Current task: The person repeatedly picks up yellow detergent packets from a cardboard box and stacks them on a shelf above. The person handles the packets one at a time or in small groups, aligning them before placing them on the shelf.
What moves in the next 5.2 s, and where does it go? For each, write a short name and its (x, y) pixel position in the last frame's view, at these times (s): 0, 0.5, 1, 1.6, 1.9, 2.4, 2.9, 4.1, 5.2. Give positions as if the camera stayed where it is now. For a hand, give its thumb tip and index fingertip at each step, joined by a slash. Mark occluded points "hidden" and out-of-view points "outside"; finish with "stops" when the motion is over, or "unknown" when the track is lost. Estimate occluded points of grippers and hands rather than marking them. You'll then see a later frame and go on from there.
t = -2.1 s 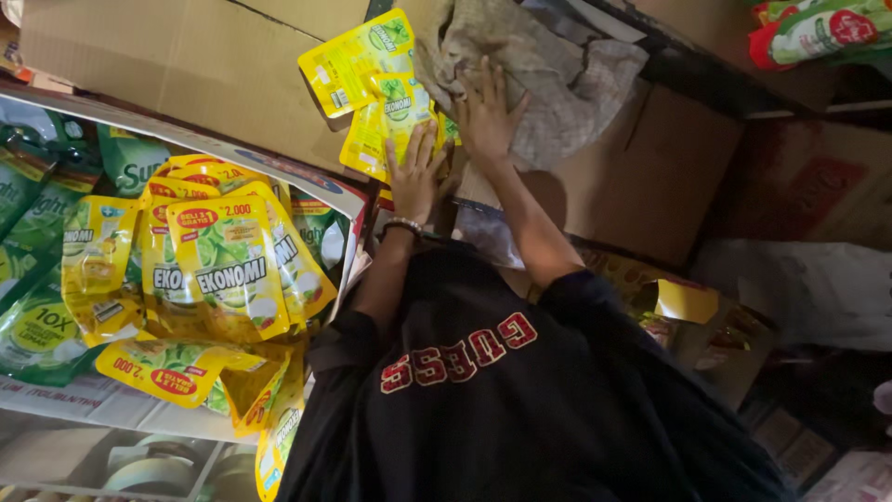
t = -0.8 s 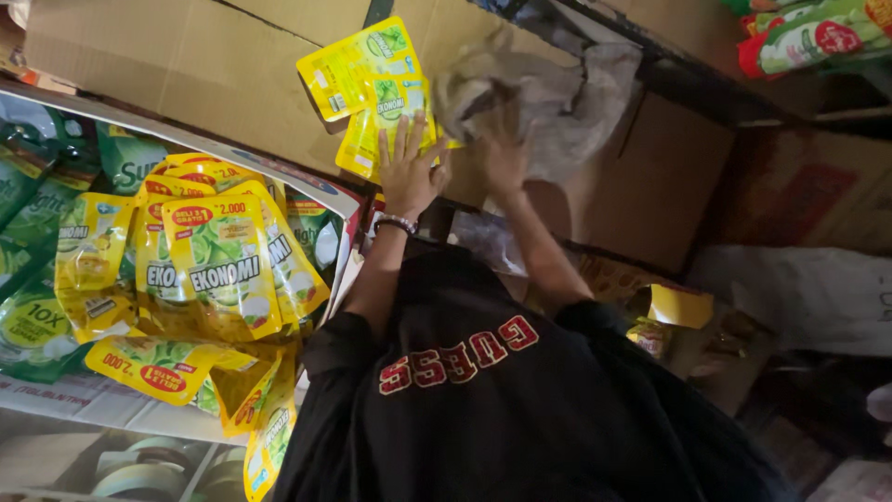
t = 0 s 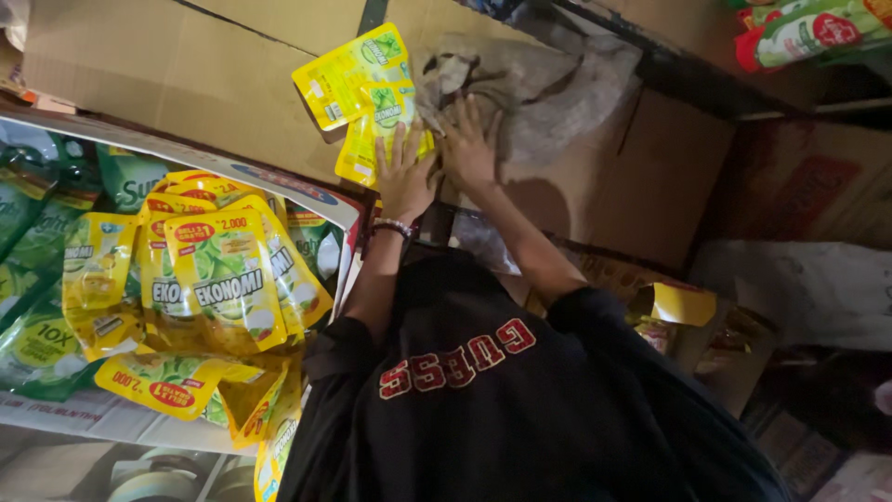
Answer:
grey checked cloth: (532, 91) (532, 96) (563, 104) (501, 89) (507, 109) (530, 113) (523, 117) (506, 124) (484, 96)
bunch of yellow detergent packets: (369, 100) (370, 101) (377, 100) (358, 82) (365, 95) (380, 99) (399, 111) (398, 107) (392, 143)
left hand: (439, 173)/(435, 149) (442, 171)/(439, 146) (421, 131)/(409, 105) (380, 141)/(359, 103) (386, 140)/(360, 106) (345, 103)/(295, 92) (374, 144)/(367, 149) (408, 171)/(350, 141) (436, 203)/(370, 148)
right hand: (443, 137)/(440, 113) (462, 154)/(460, 126) (586, 124)/(581, 115) (397, 159)/(395, 122) (410, 203)/(419, 177) (447, 179)/(453, 146) (436, 178)/(459, 148) (427, 194)/(424, 170) (380, 123)/(384, 104)

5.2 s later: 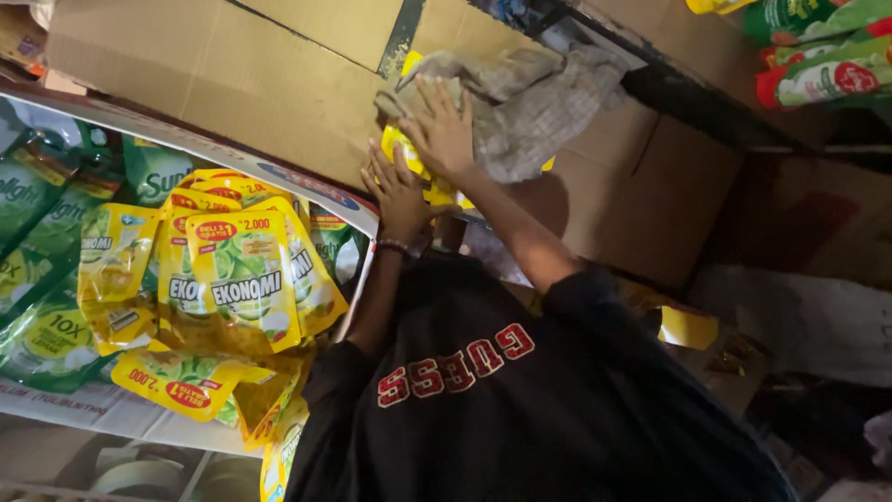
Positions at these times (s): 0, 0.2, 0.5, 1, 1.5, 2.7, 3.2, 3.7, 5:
grey checked cloth: (513, 106) (518, 124) (547, 133) (601, 138) (606, 152) (601, 173) (600, 176) (599, 175) (598, 168)
bunch of yellow detergent packets: (415, 146) (420, 86) (436, 114) (467, 135) (510, 158) (512, 169) (505, 171) stops
left hand: (455, 209)/(392, 149) (424, 186)/(386, 147) (454, 203)/(392, 143) (455, 167)/(407, 147) (494, 196)/(486, 191) (461, 138)/(441, 124) (453, 142)/(436, 125) (450, 144)/(434, 126) (441, 132)/(435, 124)
right hand: (405, 126)/(410, 107) (407, 163)/(409, 135) (464, 192)/(462, 173) (550, 189)/(568, 172) (560, 200)/(575, 187) (548, 219)/(566, 209) (550, 215)/(564, 207) stops

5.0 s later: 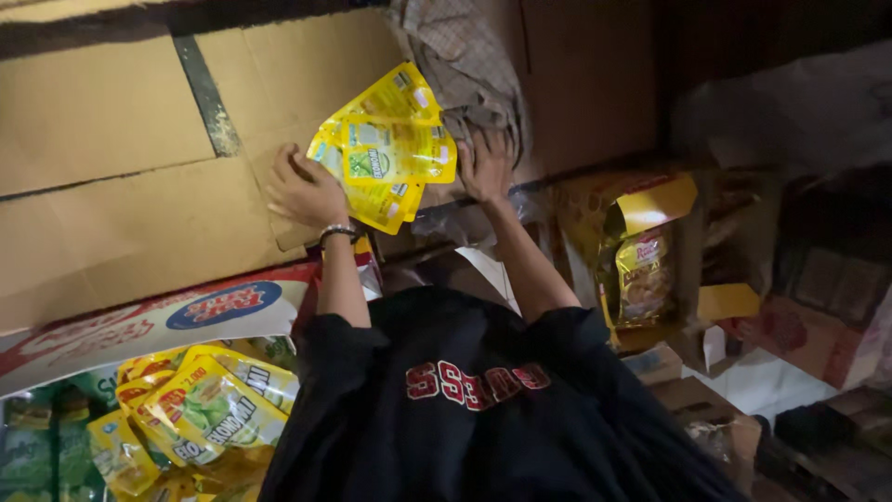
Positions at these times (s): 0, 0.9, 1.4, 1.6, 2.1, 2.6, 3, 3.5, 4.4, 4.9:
grey checked cloth: (467, 72) (437, 84) (427, 101) (427, 93) (430, 98) (412, 124) (451, 116) (453, 122) (432, 95) (425, 114)
bunch of yellow detergent packets: (383, 151) (372, 184) (357, 143) (358, 146) (358, 147) (346, 123) (370, 163) (374, 153) (365, 159) (354, 143)
left hand: (298, 153)/(290, 148) (337, 144)/(307, 134) (332, 140)/(304, 134) (321, 141)/(307, 133) (336, 155)/(303, 133) (335, 149)/(307, 137) (321, 201)/(299, 132) (353, 232)/(356, 153) (352, 212)/(349, 151) (347, 209)/(338, 137)
right hand: (462, 145)/(468, 127) (360, 134)/(361, 110) (369, 206)/(372, 168) (380, 197)/(379, 168) (368, 157)/(375, 149) (387, 238)/(376, 224) (460, 203)/(457, 188) (417, 181)/(405, 145) (375, 149)/(374, 116) (384, 226)/(363, 197)

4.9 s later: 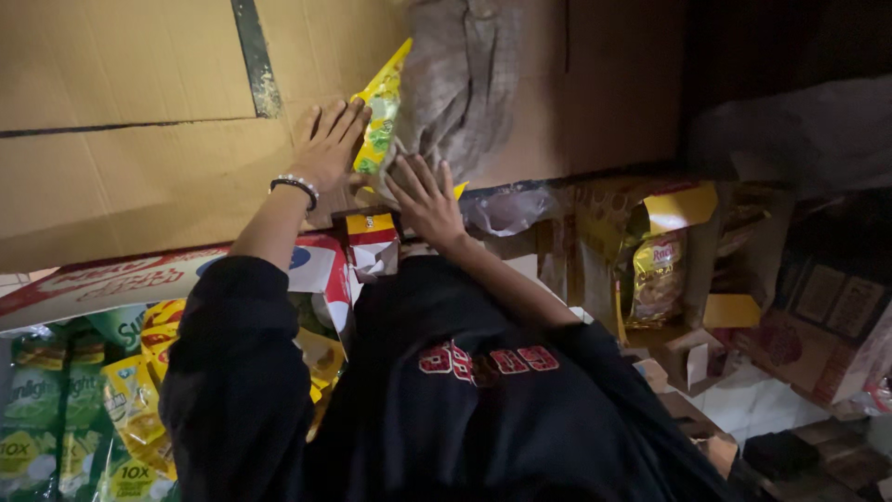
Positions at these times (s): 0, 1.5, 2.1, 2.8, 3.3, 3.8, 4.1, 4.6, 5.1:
grey checked cloth: (457, 91) (519, 72) (519, 72) (519, 72) (523, 63) (474, 76) (487, 67) (469, 64) (479, 65)
bunch of yellow detergent packets: (381, 119) (418, 104) (411, 110) (400, 63) (388, 92) (354, 89) (368, 96) (349, 91) (359, 91)
left hand: (367, 184)/(365, 110) (397, 147)/(384, 77) (401, 150)/(399, 98) (406, 108)/(432, 105) (384, 180)/(401, 143) (352, 214)/(388, 153) stops
right hand: (402, 203)/(385, 172) (451, 148)/(478, 87) (445, 129)/(478, 100) (442, 84)/(440, 100) (505, 117)/(526, 87) (419, 139)/(391, 121) (417, 84)/(414, 52) (393, 105)/(386, 81) (393, 95)/(392, 65)

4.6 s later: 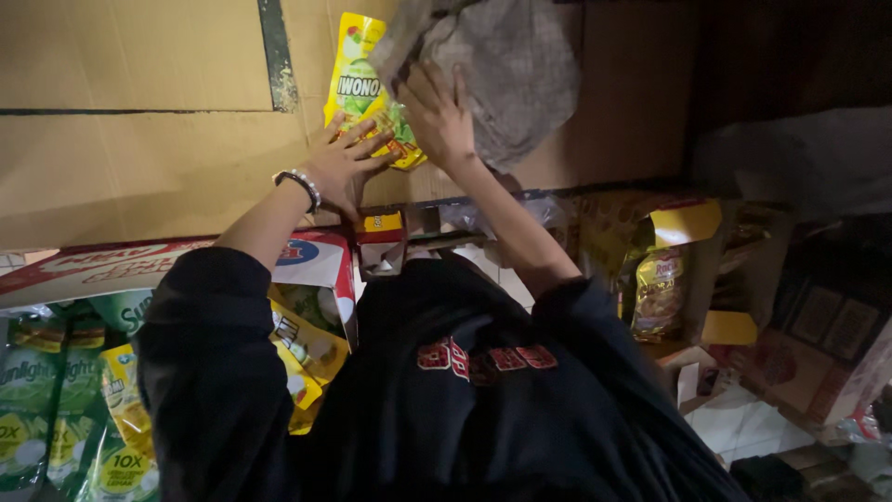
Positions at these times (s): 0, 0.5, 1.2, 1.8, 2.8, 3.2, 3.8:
grey checked cloth: (491, 72) (501, 74) (512, 79) (489, 90) (460, 72) (457, 54) (464, 47)
bunch of yellow detergent packets: (365, 92) (375, 92) (384, 92) (371, 81) (354, 47) (352, 112) (367, 102)
right hand: (408, 108)/(403, 84) (410, 99)/(410, 69) (440, 111)/(441, 89) (429, 186)/(414, 167) (379, 148)/(344, 125) (362, 96)/(336, 68) (371, 56)/(361, 17)

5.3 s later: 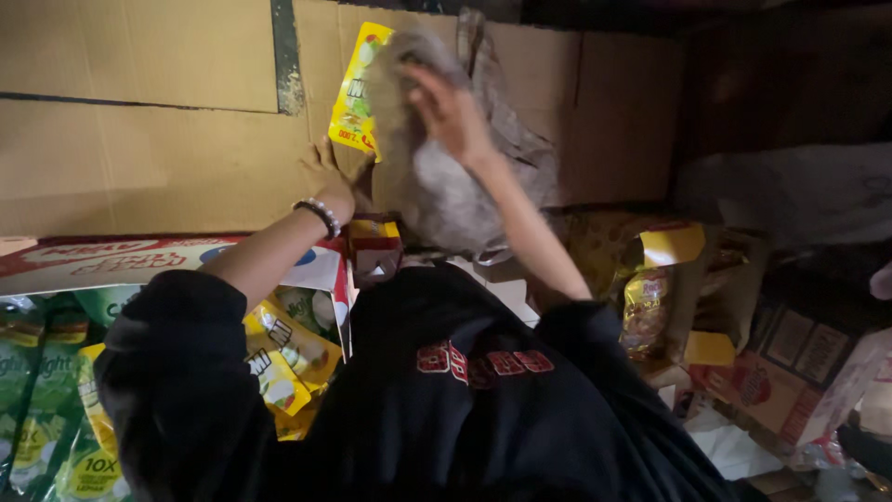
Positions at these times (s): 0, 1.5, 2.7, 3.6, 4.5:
grey checked cloth: (460, 153) (458, 144) (496, 173) (506, 163) (533, 152)
bunch of yellow detergent packets: (360, 92) (390, 62) (398, 102) (403, 113) (428, 124)
left hand: (340, 197)/(364, 157) (354, 190)/(374, 170) (354, 192)/(370, 172) (353, 139)/(331, 119) (410, 107)/(410, 60)
right hand: (414, 96)/(407, 70) (374, 135)/(383, 129) (443, 190)/(441, 163) (530, 117)/(568, 106) (448, 176)/(464, 130)

